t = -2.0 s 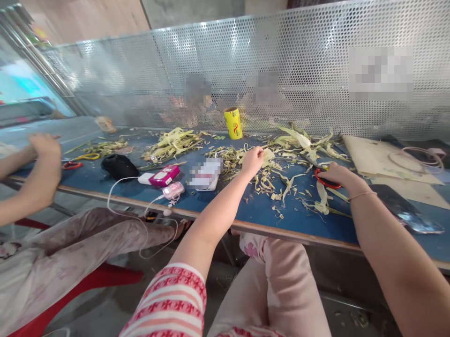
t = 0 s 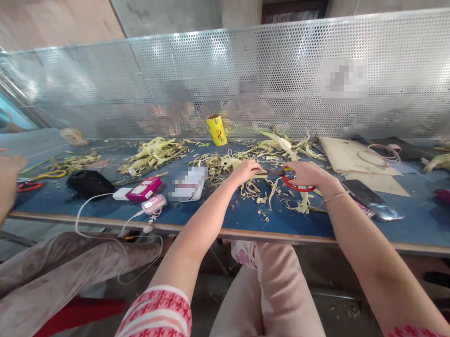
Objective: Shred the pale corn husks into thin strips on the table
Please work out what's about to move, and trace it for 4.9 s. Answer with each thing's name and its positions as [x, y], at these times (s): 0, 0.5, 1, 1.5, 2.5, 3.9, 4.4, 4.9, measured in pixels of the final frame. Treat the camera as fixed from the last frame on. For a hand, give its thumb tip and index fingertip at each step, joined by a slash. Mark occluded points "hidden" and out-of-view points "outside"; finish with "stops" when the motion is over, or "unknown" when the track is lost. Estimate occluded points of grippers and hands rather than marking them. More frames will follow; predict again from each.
right hand: [284, 181]/[282, 168] [284, 182]/[279, 171] [284, 183]/[279, 175] [283, 183]/[279, 176] [282, 184]/[279, 174] [285, 185]/[282, 175] stops

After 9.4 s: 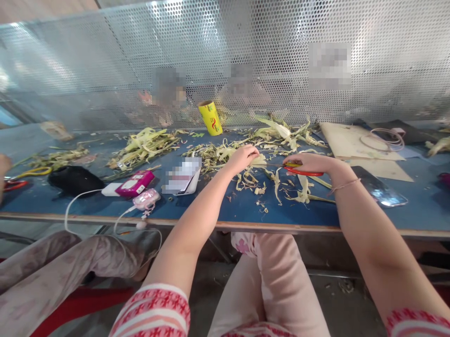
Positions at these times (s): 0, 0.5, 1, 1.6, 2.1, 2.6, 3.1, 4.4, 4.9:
red-handled scissors: [286, 168] [287, 167] hidden hidden [298, 162] stops
pale corn husk: [258, 161] [258, 161] [254, 156] [245, 147] [256, 156] [254, 158] [253, 159] [251, 155] [250, 154]
left hand: [257, 154]/[258, 158] [257, 154]/[258, 158] [250, 150]/[252, 153] [239, 137]/[239, 138] [261, 145]/[258, 145] [258, 146]/[255, 147] [254, 145]/[253, 148] [251, 145]/[250, 146] [250, 143]/[249, 145]

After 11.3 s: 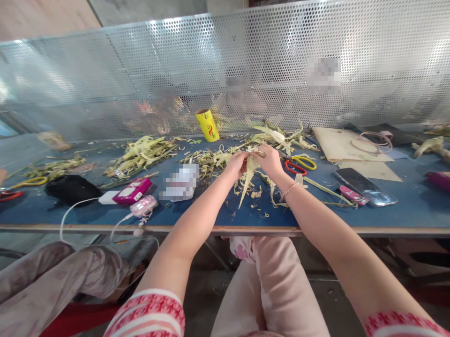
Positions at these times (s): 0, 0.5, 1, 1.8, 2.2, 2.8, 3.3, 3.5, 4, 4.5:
pale corn husk: [251, 163] [246, 164] [249, 162] [248, 160] [254, 154] [250, 153] stops

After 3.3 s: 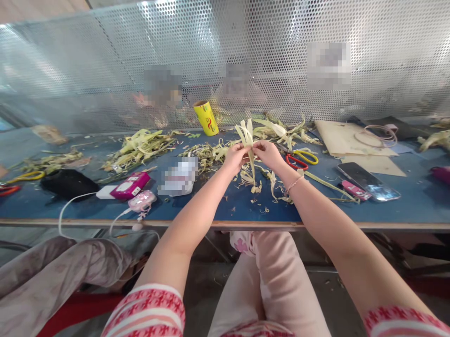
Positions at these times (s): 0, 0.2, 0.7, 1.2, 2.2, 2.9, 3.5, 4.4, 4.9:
right hand: [252, 150]/[253, 150] [253, 150]/[253, 150] [253, 148]/[254, 149] [249, 145]/[254, 148] [249, 145]/[254, 146] [247, 143]/[255, 148] [249, 144]/[254, 147] [250, 150]/[253, 149] [253, 140]/[259, 141]

